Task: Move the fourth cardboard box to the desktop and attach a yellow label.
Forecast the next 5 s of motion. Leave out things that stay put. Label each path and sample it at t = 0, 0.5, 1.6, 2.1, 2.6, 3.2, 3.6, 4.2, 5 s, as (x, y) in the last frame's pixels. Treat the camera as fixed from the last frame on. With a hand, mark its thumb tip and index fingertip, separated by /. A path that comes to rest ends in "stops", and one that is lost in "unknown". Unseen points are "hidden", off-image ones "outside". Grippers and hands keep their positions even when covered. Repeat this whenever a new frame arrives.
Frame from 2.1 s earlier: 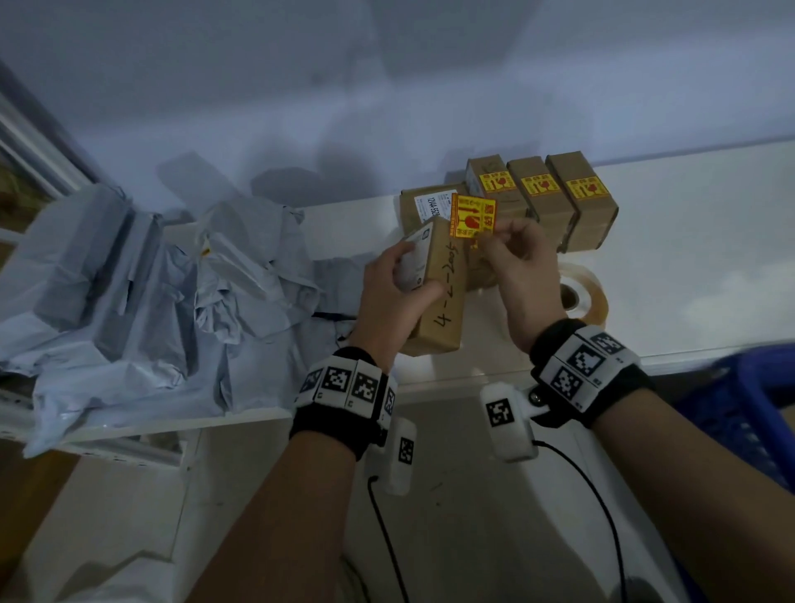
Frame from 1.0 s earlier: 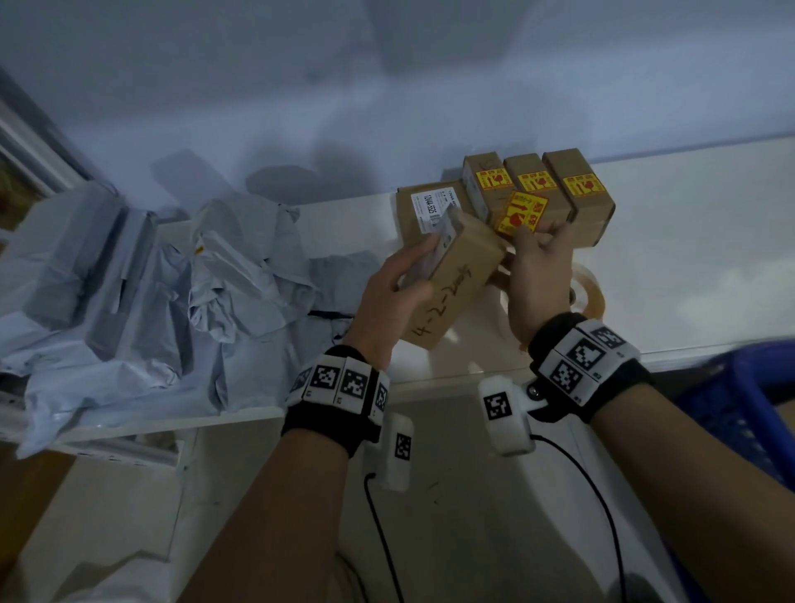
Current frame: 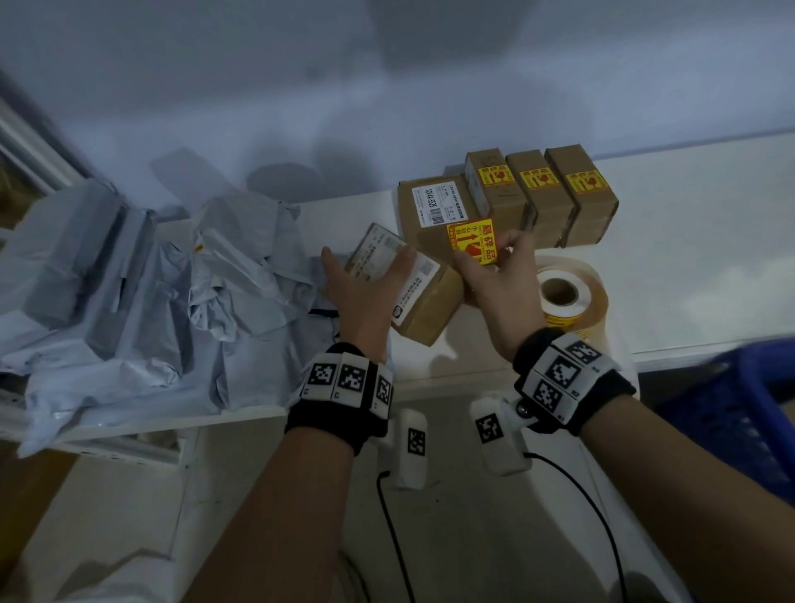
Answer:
small cardboard box with white shipping label: (407, 283) (413, 287) (409, 294) (412, 294) (411, 291) (421, 291) (417, 291) (410, 290) (394, 267)
yellow fragile sticker: (472, 242) (468, 241) (429, 304) (434, 304) (431, 299) (441, 305) (437, 305) (431, 304) (407, 276)
left hand: (410, 246)/(324, 246) (396, 261)/(377, 250) (392, 265)/(367, 249) (397, 266)/(375, 249) (393, 263)/(382, 251) (407, 266)/(394, 251) (405, 263)/(391, 252) (397, 265)/(390, 254) (382, 268)/(379, 257)
right hand: (452, 249)/(487, 244) (469, 246)/(469, 226) (434, 290)/(445, 287) (426, 304)/(448, 290) (433, 285)/(447, 262) (421, 291)/(431, 276) (424, 291)/(426, 277) (430, 290)/(419, 271) (405, 306)/(411, 261)

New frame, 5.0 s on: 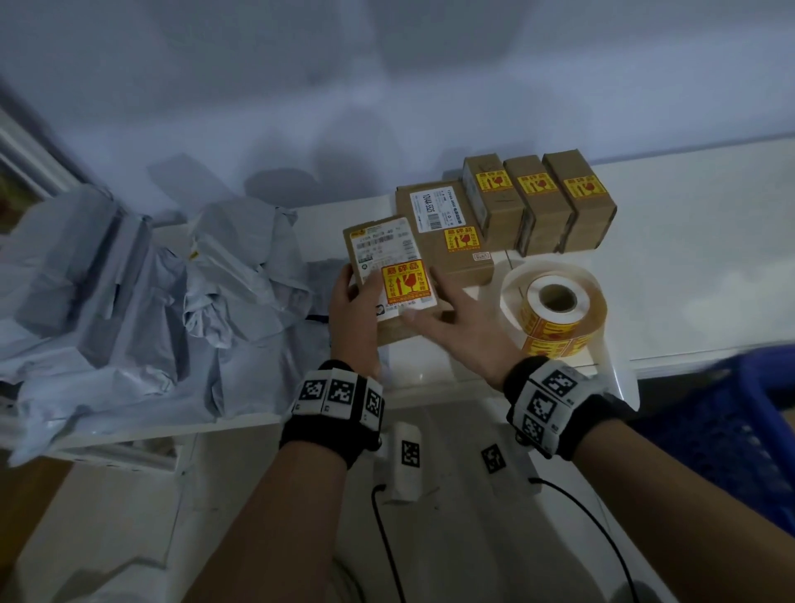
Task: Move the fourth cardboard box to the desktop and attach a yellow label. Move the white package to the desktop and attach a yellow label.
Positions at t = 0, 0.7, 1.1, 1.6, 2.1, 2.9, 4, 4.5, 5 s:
small cardboard box with white shipping label: (391, 274) (381, 275) (380, 273) (382, 263) (378, 254) (393, 250) (412, 244) (406, 248) (406, 248)
yellow fragile sticker: (405, 282) (391, 282) (388, 276) (391, 266) (387, 256) (402, 253) (423, 247) (416, 248) (416, 248)
left hand: (380, 274)/(376, 263) (375, 291)/(377, 268) (369, 286)/(371, 268) (363, 277)/(374, 266) (373, 275)/(373, 261) (393, 276)/(390, 262) (374, 256)/(374, 270) (244, 189)/(239, 181) (193, 232)/(210, 244)
right hand: (402, 313)/(408, 267) (392, 320)/(396, 281) (389, 312)/(400, 277) (395, 299)/(408, 268) (395, 297)/(402, 267) (410, 296)/(418, 266) (390, 282)/(399, 266) (295, 260)/(303, 240) (233, 239)/(269, 225)

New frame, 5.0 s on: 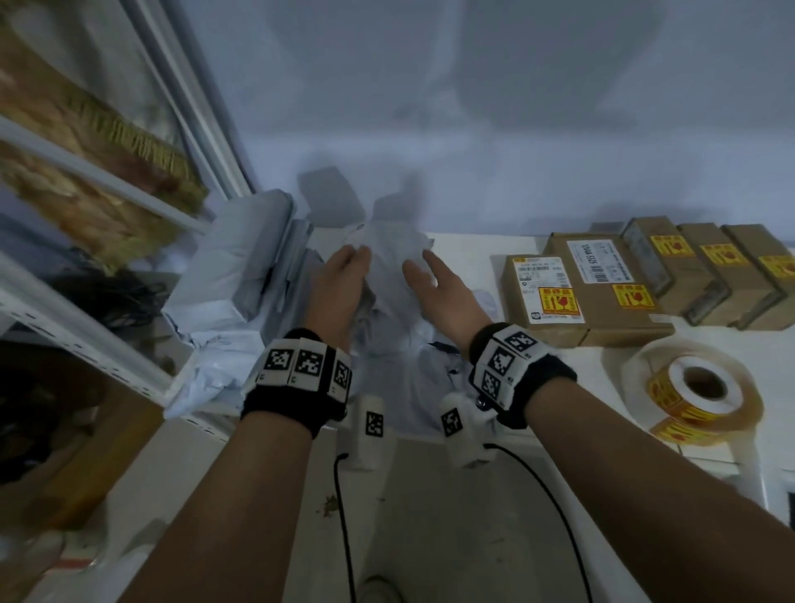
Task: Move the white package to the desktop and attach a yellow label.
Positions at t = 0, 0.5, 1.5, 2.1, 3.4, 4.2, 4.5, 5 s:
crumpled white plastic package: (389, 286) (395, 294) (588, 343) (671, 348) (604, 361) (517, 362) (474, 371) (483, 379)
left hand: (370, 250)/(381, 263) (397, 297)/(388, 289) (590, 322)/(572, 307) (689, 357)/(606, 314) (600, 341)/(510, 301) (505, 327)/(448, 306) (477, 335)/(416, 319) (489, 320)/(418, 307)
right hand: (401, 262)/(421, 252) (425, 291)/(432, 277) (663, 341)/(617, 350) (750, 369)/(715, 349) (683, 355)/(641, 351) (562, 345)/(546, 356) (504, 348)/(491, 363) (514, 344)/(503, 367)

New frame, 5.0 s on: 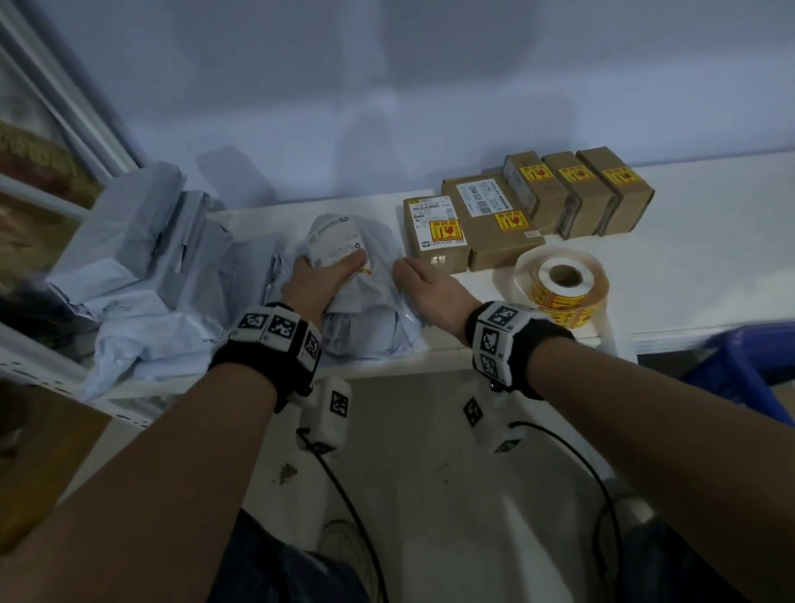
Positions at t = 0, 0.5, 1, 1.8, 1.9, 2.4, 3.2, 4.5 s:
roll of yellow stickers: (563, 283) (563, 283) (567, 281) (565, 281) (575, 281) (576, 273) (559, 259) (558, 284)
yellow fragile sticker: hidden hidden hidden (530, 310) (529, 306) (529, 305) (551, 259) (396, 246)
left hand: (366, 243)/(321, 257) (377, 220)/(350, 199) (516, 248)/(524, 245) (518, 299)/(526, 296) (515, 298)/(519, 296) (511, 306)/(527, 297) (486, 304)/(489, 292) (377, 248)/(387, 241)
right hand: (393, 261)/(393, 287) (461, 272)/(458, 269) (541, 303)/(534, 292) (546, 300)/(537, 292) (530, 295)/(534, 270) (511, 293)/(537, 293) (547, 269)/(536, 268) (401, 243)/(398, 233)

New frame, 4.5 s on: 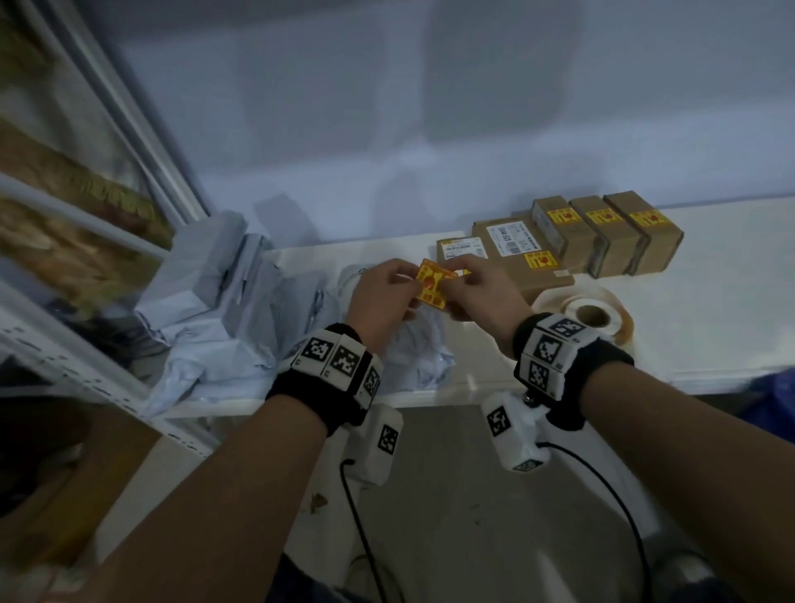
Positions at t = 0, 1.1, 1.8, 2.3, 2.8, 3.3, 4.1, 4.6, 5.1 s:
crumpled white plastic package: (400, 323) (400, 323) (400, 323) (400, 323) (400, 323) (400, 323) (400, 323) (400, 323) (383, 323)
yellow fragile sticker: (434, 283) (398, 282) (404, 292) (401, 294) (398, 304) stops
left hand: (416, 285)/(425, 279) (394, 281)/(390, 253) (383, 282)/(382, 261) (399, 294)/(373, 267) (396, 301)/(369, 270) (390, 298)/(364, 272) (407, 307)/(362, 275) (386, 283)/(365, 281) (358, 289)/(351, 316)
right hand: (438, 281)/(435, 272) (404, 279)/(414, 274) (406, 289)/(410, 286) (389, 299)/(407, 300) (403, 290)/(416, 290) (406, 302)/(410, 289) (410, 305)/(411, 294) (413, 299)/(415, 300) (394, 298)/(412, 292)

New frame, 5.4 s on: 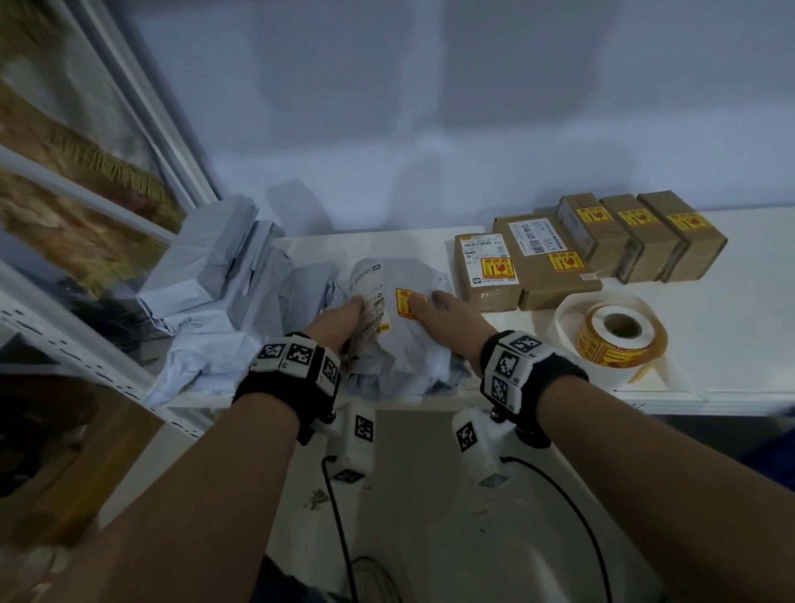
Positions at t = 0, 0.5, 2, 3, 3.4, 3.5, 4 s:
crumpled white plastic package: (395, 323) (398, 309) (442, 261) (489, 243) (486, 246) stops
yellow fragile sticker: (409, 303) (418, 284) (454, 242) (504, 225) stops
left hand: (367, 287)/(362, 321) (361, 274)/(386, 308) (403, 237)/(438, 258) (452, 222)/(485, 244) (444, 229)/(475, 256) (433, 229)/(438, 261) (410, 219)/(441, 244)
right hand: (410, 295)/(426, 300) (413, 280)/(440, 279) (467, 222)/(462, 250) (520, 218)/(515, 230) (511, 212)/(506, 241) (512, 214)/(513, 233) (495, 227)/(499, 238)

